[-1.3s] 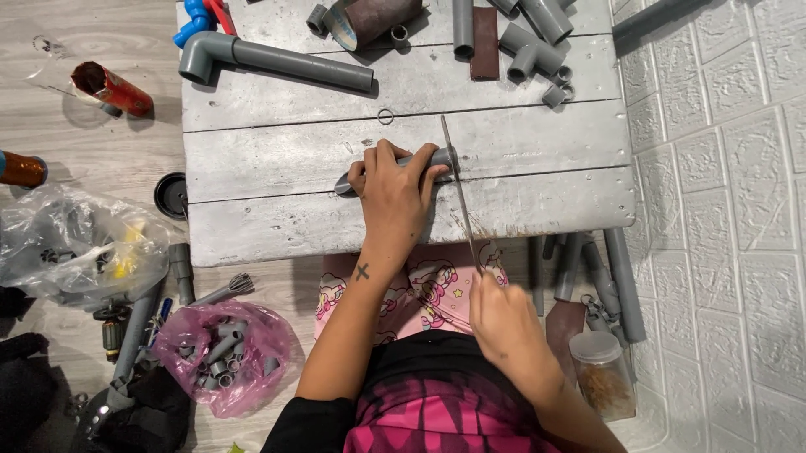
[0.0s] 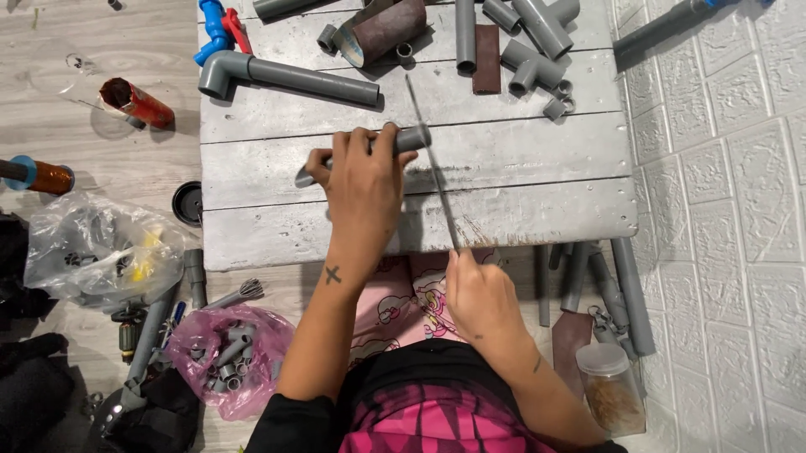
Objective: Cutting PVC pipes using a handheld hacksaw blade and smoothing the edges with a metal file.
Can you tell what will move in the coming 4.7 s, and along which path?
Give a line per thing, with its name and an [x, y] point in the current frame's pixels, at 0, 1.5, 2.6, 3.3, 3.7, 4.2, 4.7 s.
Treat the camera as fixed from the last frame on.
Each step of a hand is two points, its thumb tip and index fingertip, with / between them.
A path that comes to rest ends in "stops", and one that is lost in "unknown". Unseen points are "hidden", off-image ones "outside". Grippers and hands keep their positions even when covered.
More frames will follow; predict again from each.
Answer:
short gray PVC pipe: [365, 155] [387, 161] [202, 230] [202, 305] [200, 343] [202, 363] [195, 358]
hacksaw blade: [433, 170] [448, 139] [665, 133] [656, 211] [662, 248] [661, 265] [638, 268]
small white plank table: [413, 107] [413, 107] [410, 105] [403, 176] [402, 210] [405, 228] [408, 223]
left hand: [414, 153]/[392, 131] [434, 164]/[419, 140] [201, 219]/[205, 254] [202, 300]/[197, 321] [201, 336]/[197, 364] [206, 361]/[195, 373] [198, 356]/[190, 390]
right hand: [451, 258]/[460, 276] [456, 238]/[463, 237] [643, 227]/[618, 243] [642, 302]/[620, 320] [650, 336]/[629, 358] [659, 354]/[640, 374] [660, 351]/[647, 376]

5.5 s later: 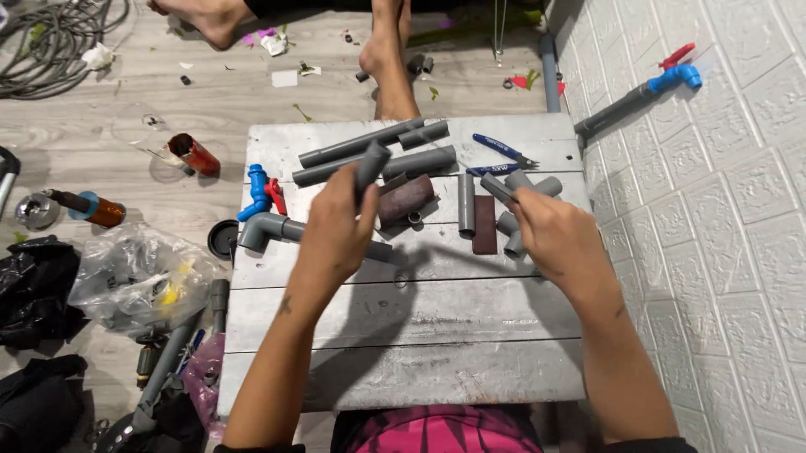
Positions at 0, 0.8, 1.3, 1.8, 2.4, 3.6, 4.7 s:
short gray PVC pipe: [363, 180] [398, 212] [391, 209] [391, 208] [393, 210] [387, 208] [410, 221]
hacksaw blade: [501, 191] [422, 192] [419, 199] [416, 200] [413, 201] [417, 199] [397, 207]
left hand: [375, 187]/[364, 165] [414, 221]/[403, 217] [411, 218]/[401, 212] [407, 216]/[393, 223] [416, 218]/[402, 231] [408, 217]/[396, 221] [424, 230]/[415, 224]
right hand: [513, 204]/[522, 217] [499, 204]/[505, 202] [496, 205]/[502, 204] [498, 198]/[503, 205] [492, 202]/[499, 206] [496, 200]/[502, 205] [481, 209]/[485, 214]

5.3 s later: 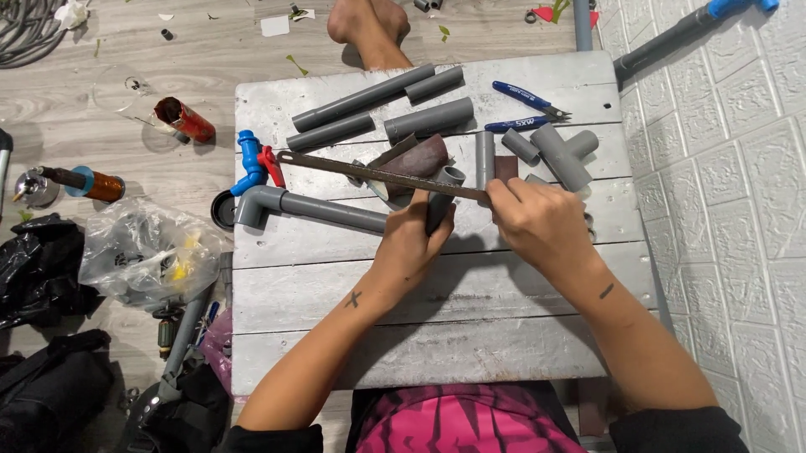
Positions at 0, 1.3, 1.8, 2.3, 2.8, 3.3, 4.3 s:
short gray PVC pipe: [441, 200] [368, 166] [395, 175] [436, 195] [428, 190] [397, 178] [351, 162]
hacksaw blade: [388, 177] [425, 156] [415, 164] [382, 163] [380, 170] [398, 163] [421, 154]
left hand: [449, 208]/[439, 209] [386, 172]/[373, 179] [421, 195]/[408, 190] [446, 201]/[431, 202] [440, 197]/[431, 200] [421, 187]/[409, 196] [369, 168]/[364, 182]
right hand: [497, 185]/[499, 199] [531, 158]/[536, 176] [507, 168]/[517, 181] [494, 182]/[495, 195] [474, 193]/[485, 199] [499, 175]/[504, 187] [525, 164]/[527, 180]

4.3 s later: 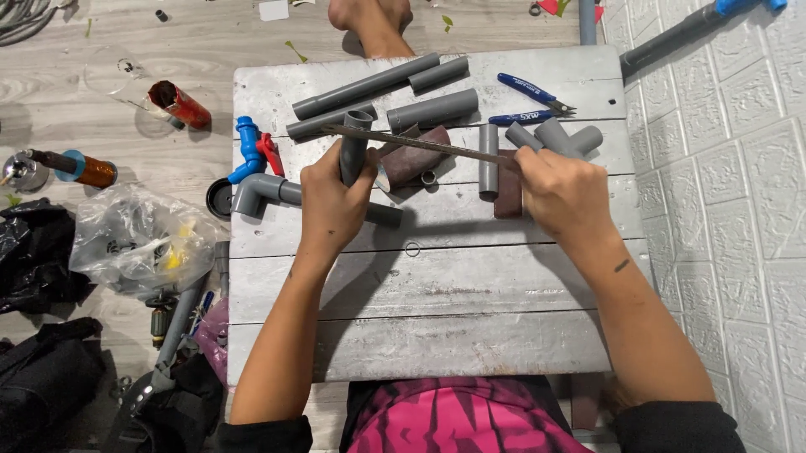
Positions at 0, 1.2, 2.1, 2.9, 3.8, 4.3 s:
short gray PVC pipe: [353, 151] [395, 165] [397, 165] [404, 171] [372, 157] [364, 160]
hacksaw blade: [424, 145] [399, 152] [400, 150] [394, 151] [417, 147] [411, 145]
left hand: [371, 157]/[366, 171] [414, 176]/[403, 191] [433, 182]/[417, 187] [421, 186]/[409, 195] [401, 174]/[385, 179] [394, 179]/[386, 176]
right hand: [529, 158]/[530, 174] [509, 167]/[507, 177] [509, 170]/[506, 171] [510, 170]/[507, 182] [524, 163]/[527, 172] [515, 168]/[525, 177]

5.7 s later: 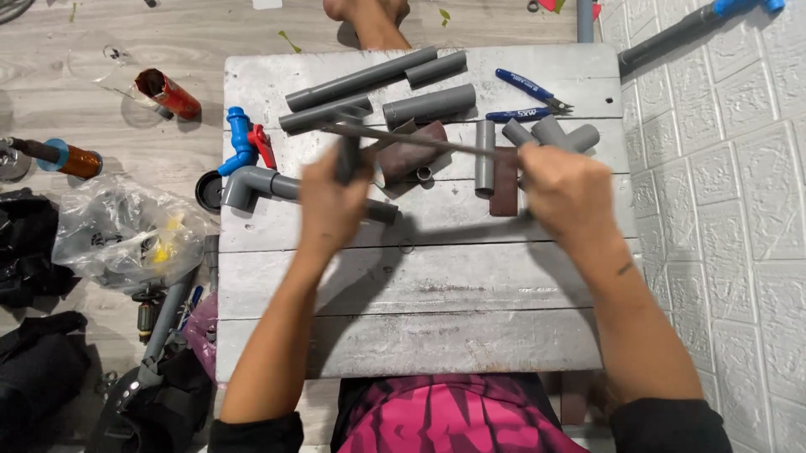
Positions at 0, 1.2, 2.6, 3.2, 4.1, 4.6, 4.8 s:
short gray PVC pipe: [346, 154] [339, 149] [357, 158] [349, 150] [342, 147] [325, 141] [353, 148]
hacksaw blade: [424, 141] [424, 141] [408, 140] [413, 141] [413, 139] [419, 135] [401, 138]
left hand: [373, 162]/[366, 171] [362, 159]/[356, 172] [389, 173]/[382, 174] [378, 168]/[367, 175] [369, 166]/[364, 168] [355, 154]/[352, 164] [381, 170]/[373, 176]
right hand: [536, 161]/[533, 173] [539, 161]/[532, 166] [523, 161]/[529, 177] [525, 161]/[524, 176] [521, 160]/[524, 172] [527, 157]/[526, 169] [511, 163]/[508, 172]

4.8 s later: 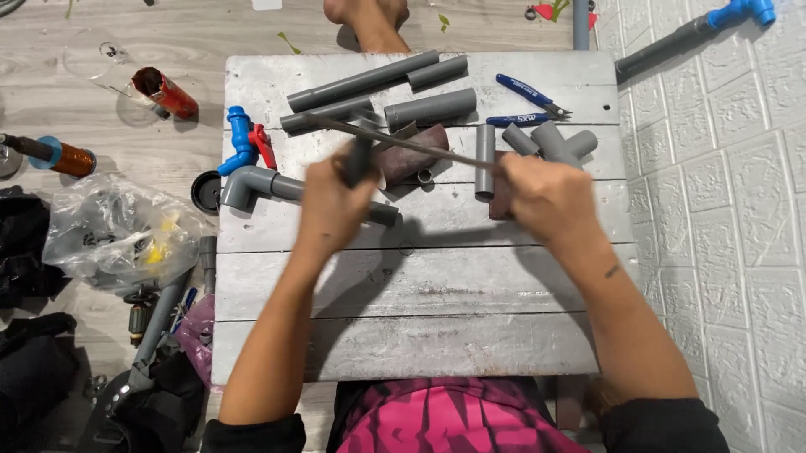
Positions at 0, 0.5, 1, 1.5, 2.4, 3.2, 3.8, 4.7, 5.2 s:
short gray PVC pipe: [359, 152] [350, 151] [390, 170] [396, 172] [380, 179] [433, 328] [445, 220] [439, 113] [435, 233]
hacksaw blade: [405, 143] [406, 144] [394, 149] [411, 154] [580, 77] [534, 279] [621, 247] [616, 103] [608, 110]
left hand: [386, 174]/[377, 180] [378, 169]/[368, 177] [384, 172]/[375, 174] [422, 189]/[410, 187] [391, 204]/[402, 200] [439, 349]/[427, 338] [461, 250]/[453, 228] [445, 124]/[437, 116] [445, 248]/[441, 234]
right hand: [515, 170]/[512, 179] [511, 174]/[513, 182] [506, 176]/[502, 185] [503, 180]/[498, 188] [609, 131]/[597, 138] [500, 357]/[490, 369] [522, 300]/[510, 316] [515, 191]/[491, 209] [508, 199]/[492, 211]

